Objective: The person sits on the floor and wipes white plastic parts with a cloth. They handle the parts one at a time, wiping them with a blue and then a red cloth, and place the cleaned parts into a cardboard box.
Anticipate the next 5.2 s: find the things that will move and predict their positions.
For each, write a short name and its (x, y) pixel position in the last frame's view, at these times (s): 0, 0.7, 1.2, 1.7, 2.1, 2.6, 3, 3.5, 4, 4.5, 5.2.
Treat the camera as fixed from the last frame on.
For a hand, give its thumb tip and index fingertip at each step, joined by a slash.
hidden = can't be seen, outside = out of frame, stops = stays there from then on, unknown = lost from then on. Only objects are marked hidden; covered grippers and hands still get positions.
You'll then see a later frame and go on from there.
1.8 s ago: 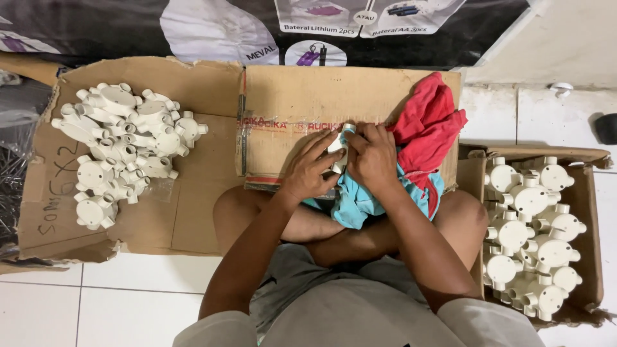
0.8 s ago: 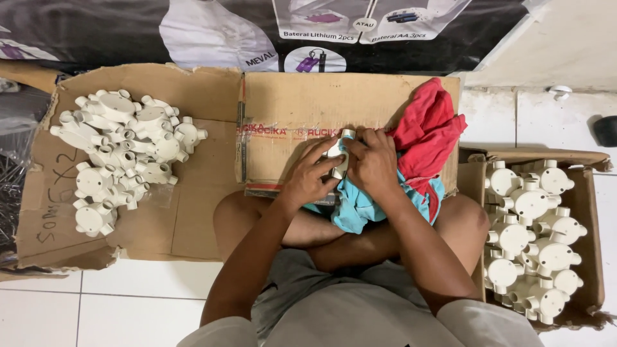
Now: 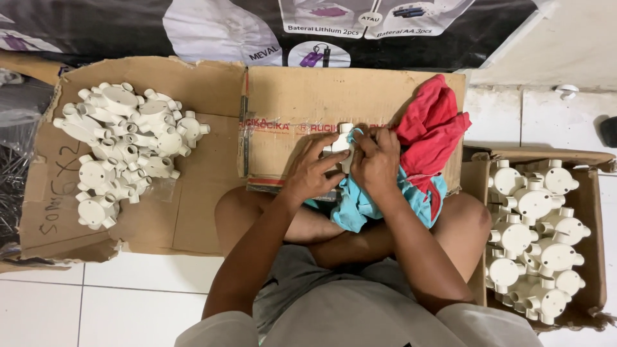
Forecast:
left hand: (343, 171)/(346, 155) (341, 171)/(349, 152) (341, 172)/(346, 150) (350, 172)/(345, 150) (350, 171)/(346, 151) (351, 170)/(345, 151) (351, 171)/(344, 150) (352, 174)/(344, 150) (351, 173)/(344, 149) (351, 170)/(345, 148) (347, 165)/(343, 141)
right hand: (362, 142)/(353, 135) (358, 144)/(356, 138) (351, 172)/(348, 162) (357, 165)/(354, 159) (364, 147)/(364, 142) (362, 145)/(363, 140) (359, 161)/(361, 158) (360, 173)/(360, 172) (361, 170)/(359, 167) (376, 161)/(369, 155) (362, 163)/(357, 160)

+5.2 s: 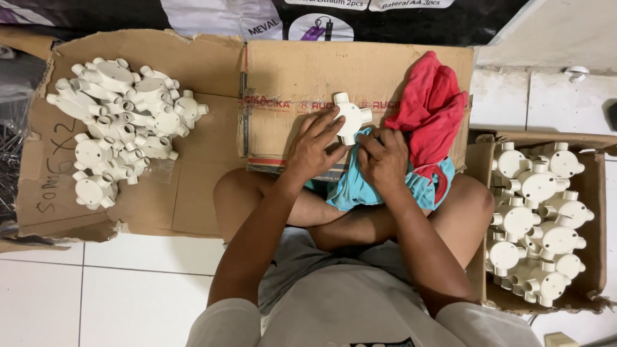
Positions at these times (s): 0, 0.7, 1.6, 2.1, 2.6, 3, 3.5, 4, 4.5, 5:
white plastic junction box: (349, 118) (349, 117) (344, 123) (345, 126) (341, 128) stops
left hand: (348, 144)/(344, 119) (349, 143)/(344, 118) (347, 141)/(341, 127) (349, 141)/(343, 129) (340, 152)/(349, 132) (345, 160)/(347, 131) stops
right hand: (363, 143)/(358, 139) (363, 150)/(356, 149) (362, 141)/(361, 137) (355, 147)/(355, 141) (361, 134)/(360, 130) (357, 143)/(357, 147) (361, 148)/(357, 149) (359, 147)/(356, 143) (357, 119)/(360, 119) (358, 142)/(358, 143)

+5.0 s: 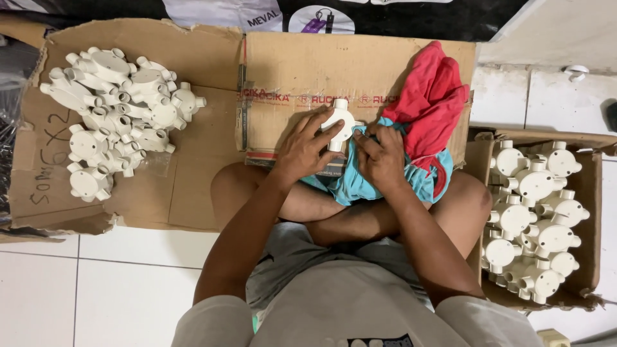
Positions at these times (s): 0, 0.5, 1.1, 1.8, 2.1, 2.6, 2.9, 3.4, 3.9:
left hand: (341, 152)/(343, 125) (342, 152)/(342, 124) (349, 144)/(345, 118) (346, 146)/(345, 118) (346, 145)/(346, 117) (345, 143)/(344, 115) stops

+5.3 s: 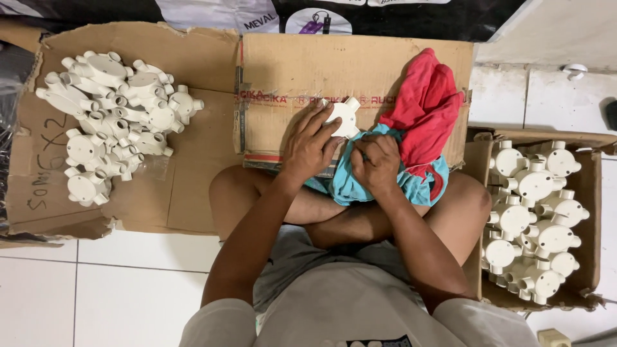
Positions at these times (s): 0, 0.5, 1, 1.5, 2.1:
left hand: (343, 136)/(342, 120) (345, 135)/(342, 120) (343, 141)/(337, 123) (341, 141)/(337, 124) (337, 149)/(337, 127)
right hand: (357, 142)/(355, 144) (352, 136)/(355, 129) (359, 134)/(360, 132) (351, 139)/(354, 145) (362, 143)/(360, 138)

